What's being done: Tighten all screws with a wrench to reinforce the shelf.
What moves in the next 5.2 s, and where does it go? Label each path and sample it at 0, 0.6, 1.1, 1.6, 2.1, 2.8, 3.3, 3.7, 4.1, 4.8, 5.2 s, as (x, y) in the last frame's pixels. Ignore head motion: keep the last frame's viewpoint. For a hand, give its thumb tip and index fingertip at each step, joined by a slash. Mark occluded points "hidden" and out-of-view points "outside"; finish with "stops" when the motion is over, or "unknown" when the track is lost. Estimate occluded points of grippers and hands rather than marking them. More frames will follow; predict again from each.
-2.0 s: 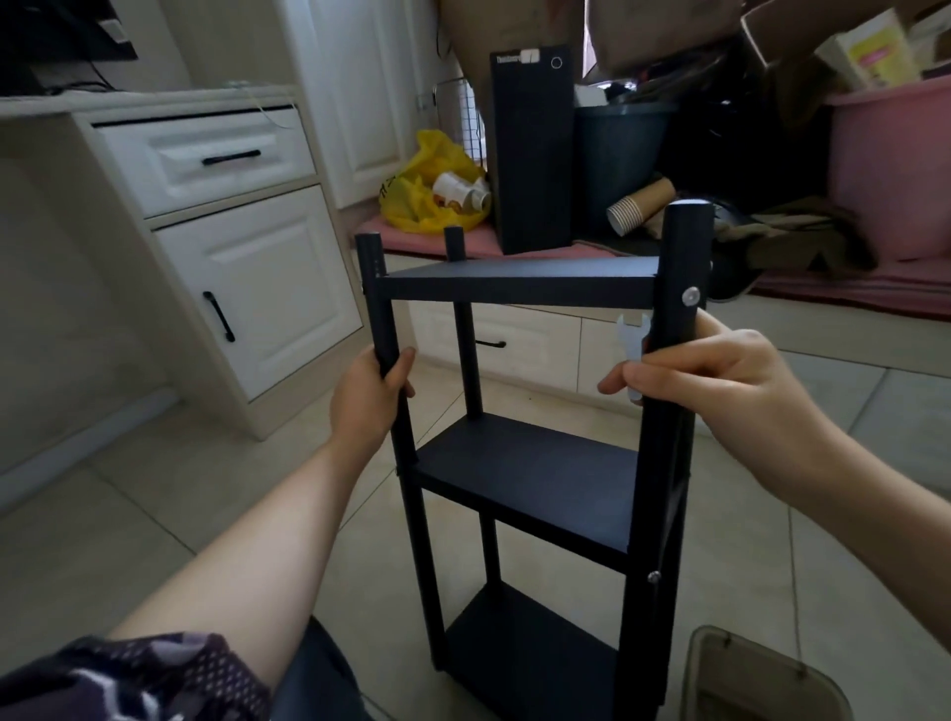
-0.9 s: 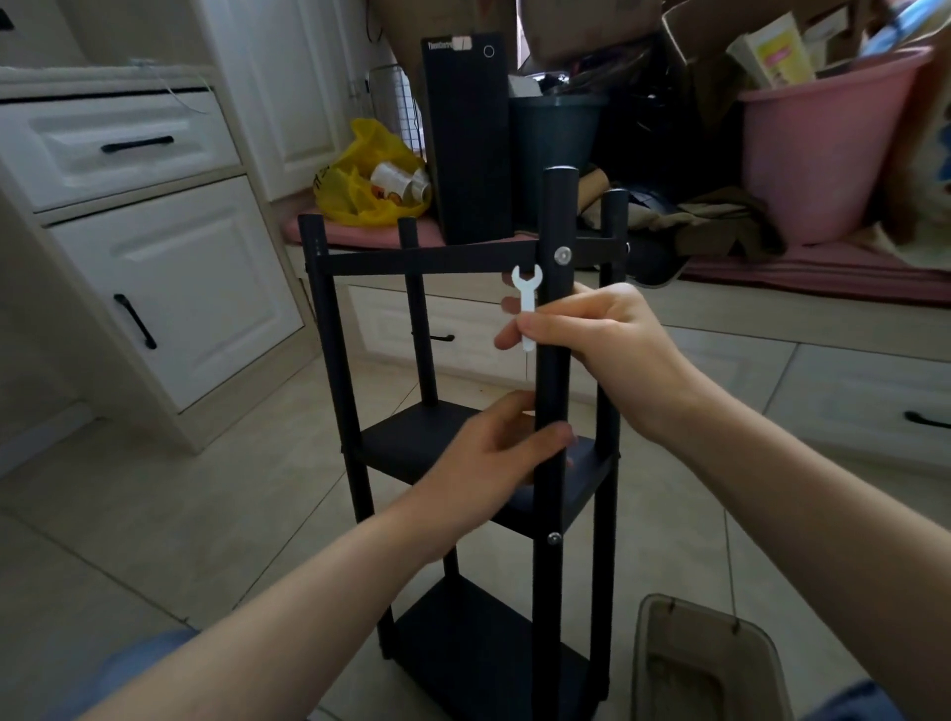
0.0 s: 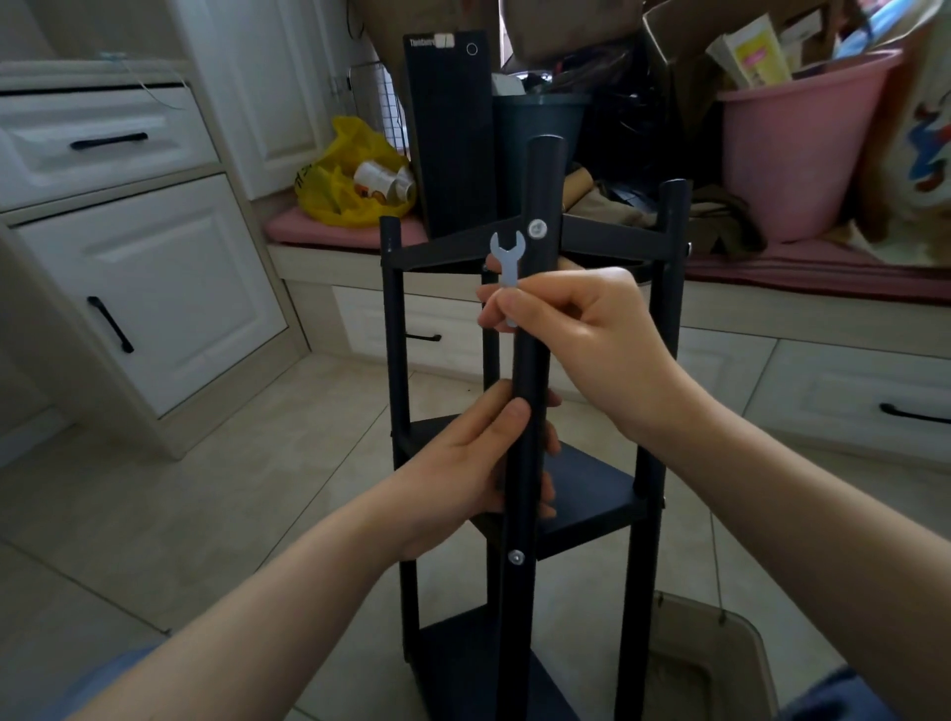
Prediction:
black three-tier shelf rack: (520, 479) (544, 494) (522, 488) (536, 526) (543, 536) (543, 540) (549, 537) stops
small silver wrench: (508, 274) (505, 271) (543, 280) (533, 292) (520, 292) (513, 293) (519, 293) (525, 294) (527, 296) (510, 294) (514, 295)
left hand: (530, 401)/(564, 402) (501, 363)/(541, 391) (457, 340)/(496, 386) (461, 350)/(499, 402) (465, 360)/(502, 411) (460, 367)/(508, 428) (457, 367)/(509, 430) (461, 359)/(514, 436) (469, 358)/(520, 431) (464, 359)/(516, 431) (464, 370)/(515, 428)
right hand: (505, 293)/(484, 315) (500, 287)/(481, 315) (551, 286)/(537, 329) (534, 287)/(514, 323) (520, 299)/(507, 326) (509, 300)/(496, 330) (491, 297)/(485, 331) (526, 300)/(521, 343) (526, 302)/(523, 343) (501, 301)/(494, 337) (496, 290)/(493, 327)

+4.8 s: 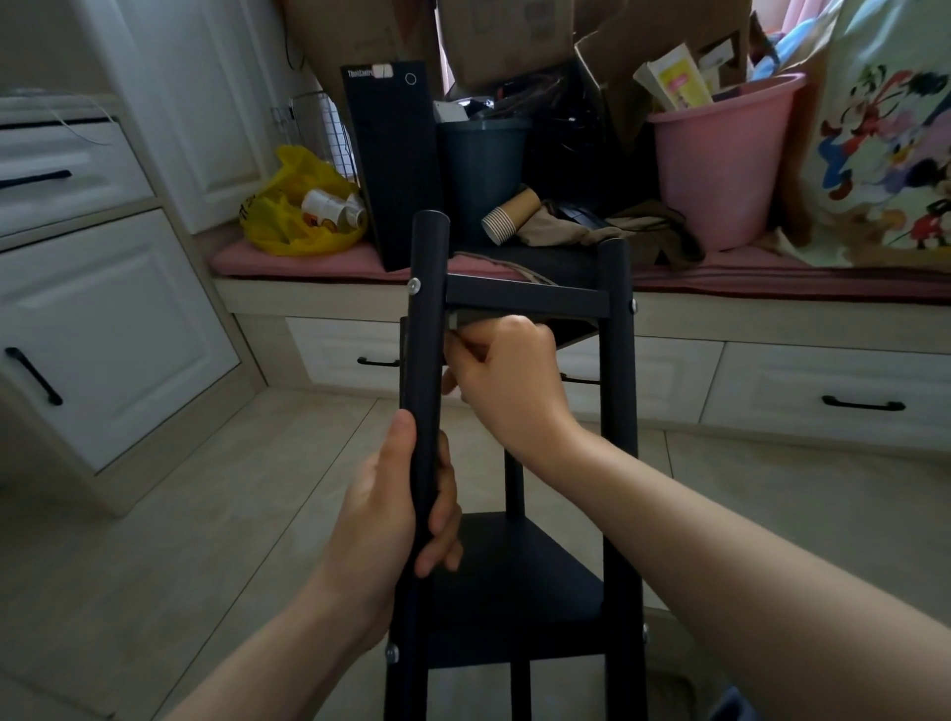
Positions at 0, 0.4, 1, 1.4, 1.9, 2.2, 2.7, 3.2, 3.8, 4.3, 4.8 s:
black three-tier shelf rack: (505, 583) (507, 581) (503, 582) (503, 584) (505, 584) (502, 580) (493, 582) (487, 584) (481, 579) (485, 514) (477, 496)
small silver wrench: (453, 324) (457, 325) (462, 326) (458, 319) (449, 321) (452, 325) (457, 332) (516, 353) (551, 355) (562, 316) (556, 312)
left hand: (403, 399)/(464, 468) (403, 411)/(463, 466) (405, 411)/(462, 469) (404, 412)/(457, 465) (405, 410)/(460, 466) (401, 408)/(457, 466) (397, 410)/(450, 463) (423, 415)/(434, 455) (428, 413)/(422, 452) (420, 390)/(427, 415) (422, 378)/(425, 398)
right hand: (444, 332)/(441, 368) (439, 321)/(439, 357) (459, 331)/(480, 375) (453, 320)/(462, 369) (442, 330)/(432, 362) (433, 324)/(433, 358) (455, 342)/(456, 378) (521, 359)/(538, 393) (544, 357)/(526, 385) (557, 321)/(536, 351) (546, 318)/(529, 344)

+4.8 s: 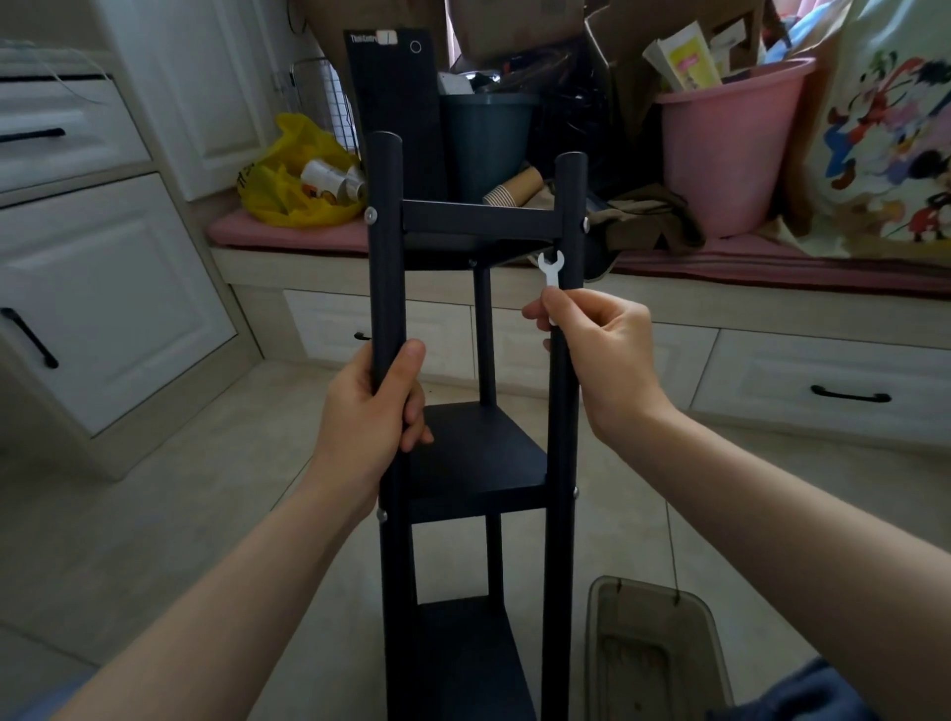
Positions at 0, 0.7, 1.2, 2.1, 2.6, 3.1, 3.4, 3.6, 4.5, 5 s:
black three-tier shelf rack: (468, 458) (470, 434) (480, 434) (458, 500) (464, 504) (464, 510) stops
small silver wrench: (553, 282) (556, 269) (572, 303) (480, 532) (461, 528) (451, 531) (443, 540) (443, 539) (443, 531) (431, 525)
left hand: (418, 341)/(421, 364) (443, 471)/(388, 438) (466, 490)/(463, 504) (422, 496)/(435, 540) (425, 502)/(435, 549) (421, 517)/(428, 559) (430, 518)/(432, 554) (426, 520)/(432, 550) (390, 519)/(407, 578) (378, 521)/(387, 578)
right hand: (543, 289)/(524, 313) (547, 275)/(532, 294) (573, 311)/(569, 332) (486, 539)/(469, 564) (462, 530)/(444, 555) (453, 532)/(435, 557) (440, 539)/(429, 579) (432, 543)/(420, 575) (444, 544)/(433, 577) (424, 531)/(418, 571)

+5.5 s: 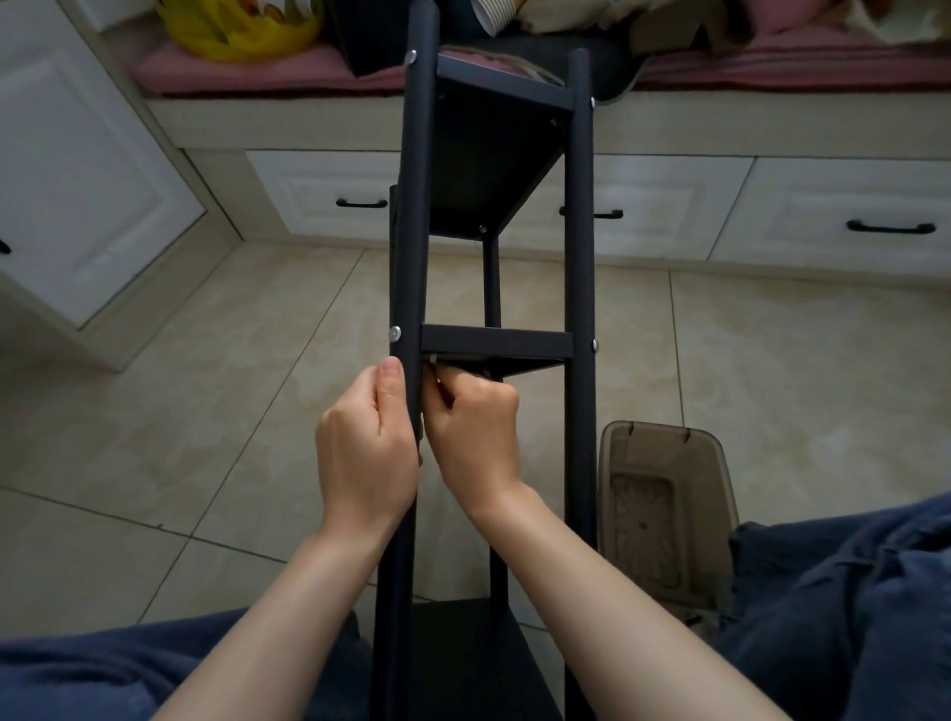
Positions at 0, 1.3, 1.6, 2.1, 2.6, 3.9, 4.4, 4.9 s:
black three-tier shelf rack: (478, 348) (482, 348) (482, 348) (474, 350) (475, 352) (477, 321) (468, 312) (461, 304)
small silver wrench: (434, 364) (437, 361) (452, 375) (480, 400) (594, 301) (522, 169) (478, 176) (433, 159)
left hand: (382, 358)/(406, 418) (415, 358)/(429, 401) (415, 356)/(424, 407) (416, 358)/(418, 409) (432, 377)/(431, 385) (377, 348)/(383, 376) (402, 350)/(368, 317) (489, 370)/(478, 384)
right hand: (428, 369)/(423, 394) (432, 367)/(424, 398) (422, 365)/(412, 374) (485, 406)/(491, 430) (582, 298)/(573, 321) (514, 193)/(497, 210) (469, 204)/(454, 215) (427, 190)/(413, 200)

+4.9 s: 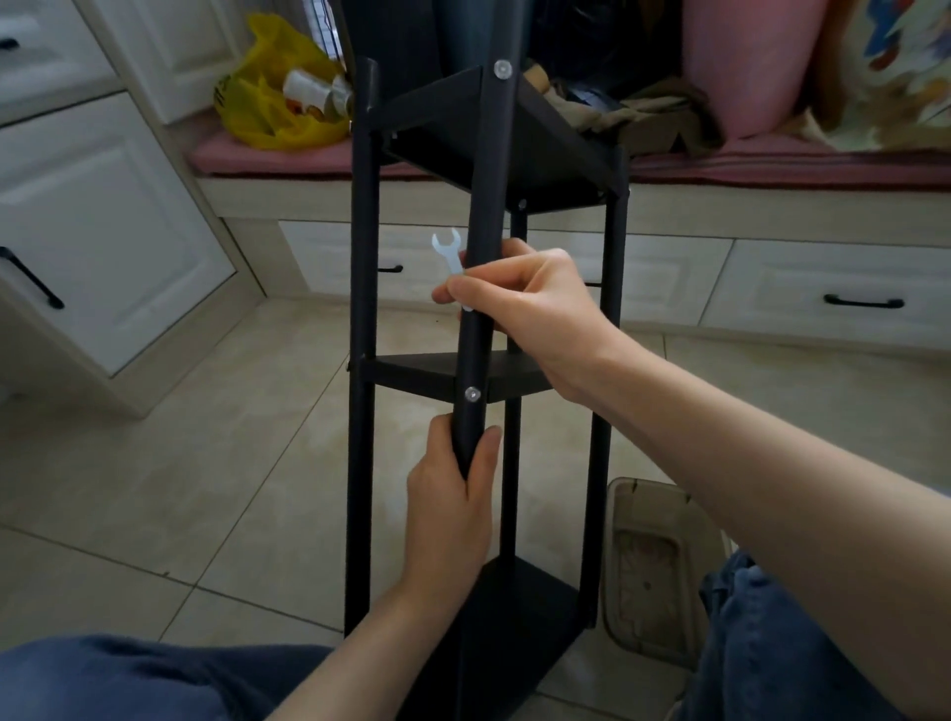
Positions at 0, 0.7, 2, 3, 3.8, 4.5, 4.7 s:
black three-tier shelf rack: (473, 376) (466, 370) (470, 365) (442, 353) (440, 342) (433, 342) (430, 344)
small silver wrench: (455, 265) (451, 270) (458, 410) (426, 371) (400, 357) stops
left hand: (495, 432)/(485, 443) (478, 427)/(469, 435) (444, 414)/(437, 406) (393, 383)/(393, 368) (372, 369)/(373, 360) (357, 367)/(363, 357) (348, 369)/(361, 360)
right hand: (449, 287)/(437, 294) (442, 291)/(429, 298) (452, 419)/(438, 429) (425, 382)/(412, 388) (390, 365)/(386, 379) (399, 369)/(392, 393) (394, 365)/(388, 389)

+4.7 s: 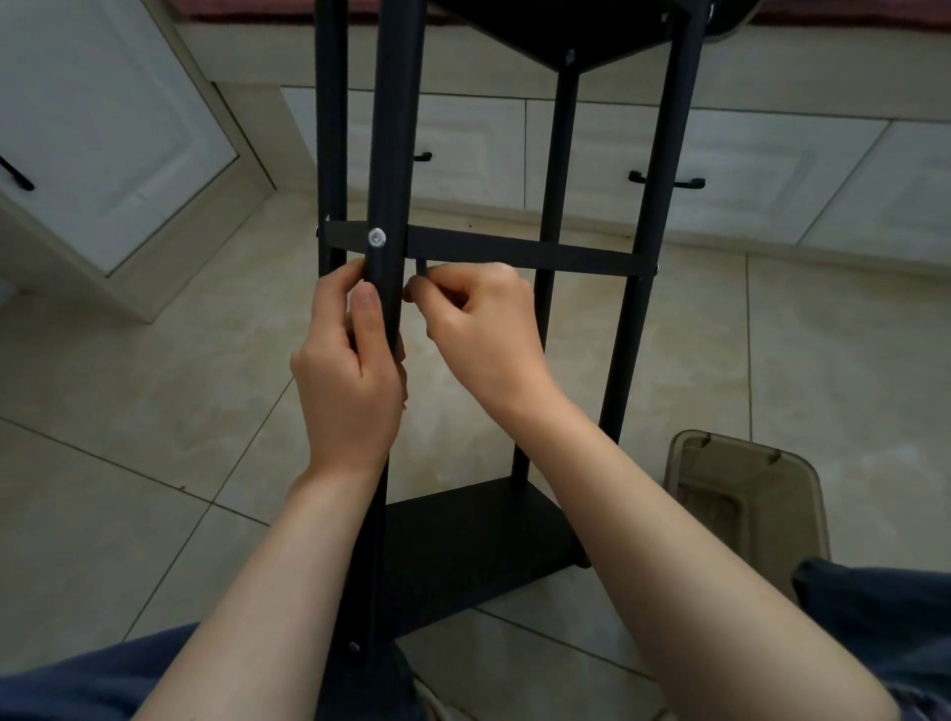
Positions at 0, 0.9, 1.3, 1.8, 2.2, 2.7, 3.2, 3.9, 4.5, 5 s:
black three-tier shelf rack: (475, 250) (470, 250) (463, 250) (466, 250) (472, 250) (471, 251) (490, 260) (486, 281) (504, 289) (503, 300)
small silver wrench: (421, 269) (402, 269) (424, 296) (408, 271) (401, 269) (402, 268) (584, 313) (687, 233) (697, 202) (686, 124)
left hand: (355, 283)/(375, 270) (350, 288)/(365, 275) (345, 286)/(360, 270) (343, 287)/(360, 269) (349, 290)/(363, 274) (349, 289)/(361, 273) (423, 307)/(399, 277) (418, 370)/(380, 330) (350, 334)/(340, 371) (346, 347)/(348, 373)
right hand: (423, 278)/(414, 313) (405, 285)/(399, 312) (424, 309)/(415, 335) (412, 281)/(406, 322) (401, 283)/(392, 315) (401, 283)/(393, 309) (572, 333)/(549, 351) (658, 250)/(651, 250) (682, 218)/(662, 227) (668, 155)/(639, 173)

